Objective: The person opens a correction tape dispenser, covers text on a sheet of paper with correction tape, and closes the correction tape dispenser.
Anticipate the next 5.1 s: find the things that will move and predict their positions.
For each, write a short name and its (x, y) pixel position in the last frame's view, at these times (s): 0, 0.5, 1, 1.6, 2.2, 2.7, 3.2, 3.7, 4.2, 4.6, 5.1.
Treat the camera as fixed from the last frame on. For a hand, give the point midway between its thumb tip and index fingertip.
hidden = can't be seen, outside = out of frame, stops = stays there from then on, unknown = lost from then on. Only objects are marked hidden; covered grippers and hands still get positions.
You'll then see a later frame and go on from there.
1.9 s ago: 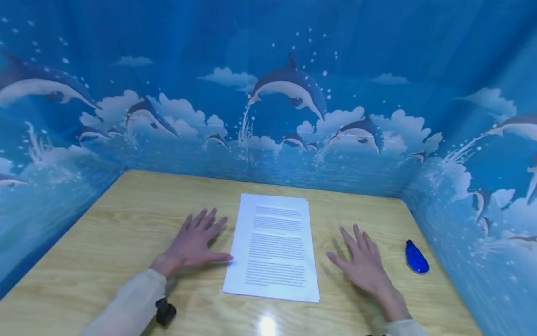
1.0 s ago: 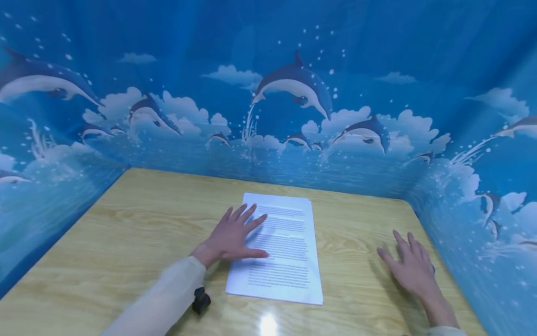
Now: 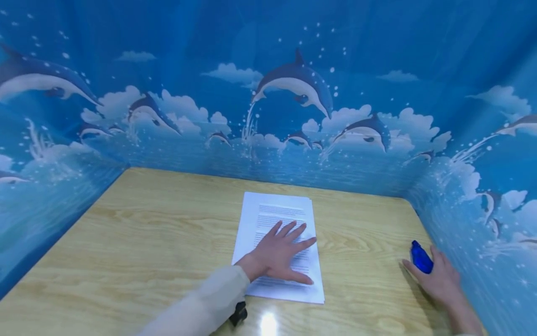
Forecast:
blue correction tape dispenser: (421, 258) (421, 258) (421, 258) (423, 258) (438, 255) (441, 251) (426, 242) (405, 233) (376, 224) (355, 221) (327, 221)
right hand: (421, 252) (422, 253) (422, 255) (423, 260) (435, 256) (441, 251) (425, 241) (403, 233) (374, 224) (354, 219) (326, 220)

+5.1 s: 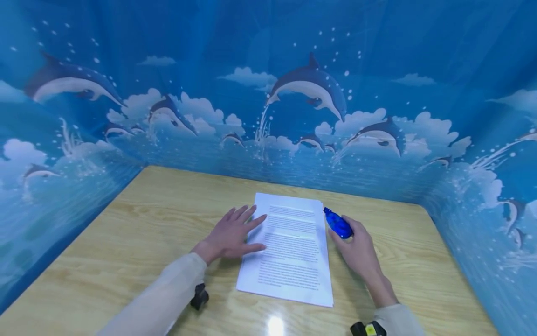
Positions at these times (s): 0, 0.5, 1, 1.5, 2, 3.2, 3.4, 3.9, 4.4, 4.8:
blue correction tape dispenser: (338, 224) (321, 225) (314, 225) (312, 227) (313, 230) (303, 231) (303, 232) (303, 234) stops
right hand: (337, 222) (318, 224) (311, 224) (312, 225) (317, 224) (307, 226) (307, 228) (307, 228) stops

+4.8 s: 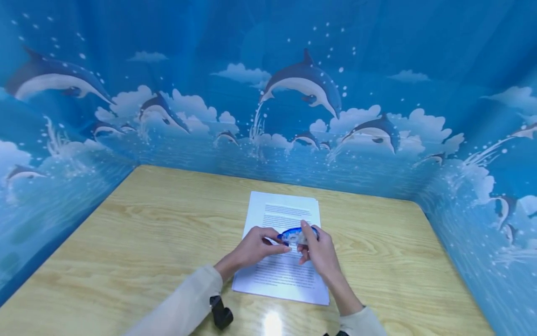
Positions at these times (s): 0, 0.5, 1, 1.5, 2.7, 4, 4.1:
blue correction tape dispenser: (297, 236) (296, 236) (297, 236) (298, 238) (310, 232) (282, 238) (282, 238)
left hand: (288, 247) (288, 245) (277, 239) (265, 242) unknown
right hand: (300, 230) (298, 230) (301, 230) (302, 232) (313, 227) (278, 232) (276, 232)

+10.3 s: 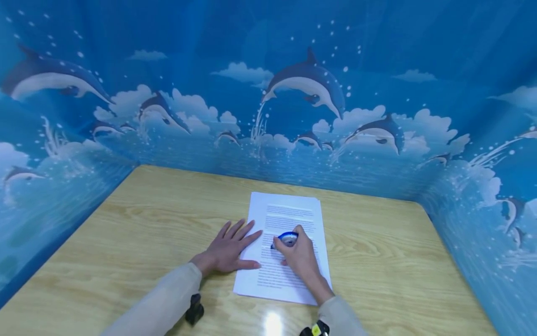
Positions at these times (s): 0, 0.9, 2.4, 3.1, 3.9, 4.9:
blue correction tape dispenser: (286, 240) (281, 239) (302, 242) (310, 244) (320, 246) (333, 247)
right hand: (280, 239) (274, 240) (296, 244) (303, 245) (313, 247) (326, 249)

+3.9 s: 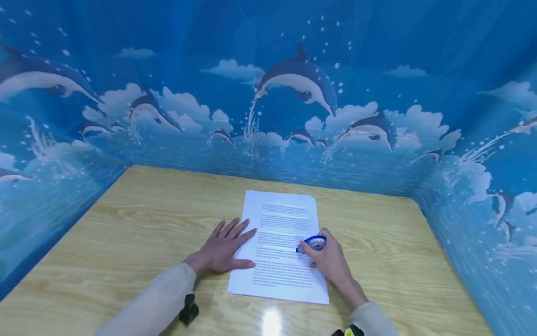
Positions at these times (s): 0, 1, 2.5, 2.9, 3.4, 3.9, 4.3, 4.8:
blue correction tape dispenser: (314, 244) (327, 245) (332, 232) (322, 226) (311, 226) (304, 229) (299, 230) (296, 229)
right hand: (307, 245) (320, 246) (329, 229) (324, 220) (314, 220) (309, 223) (305, 223) (300, 222)

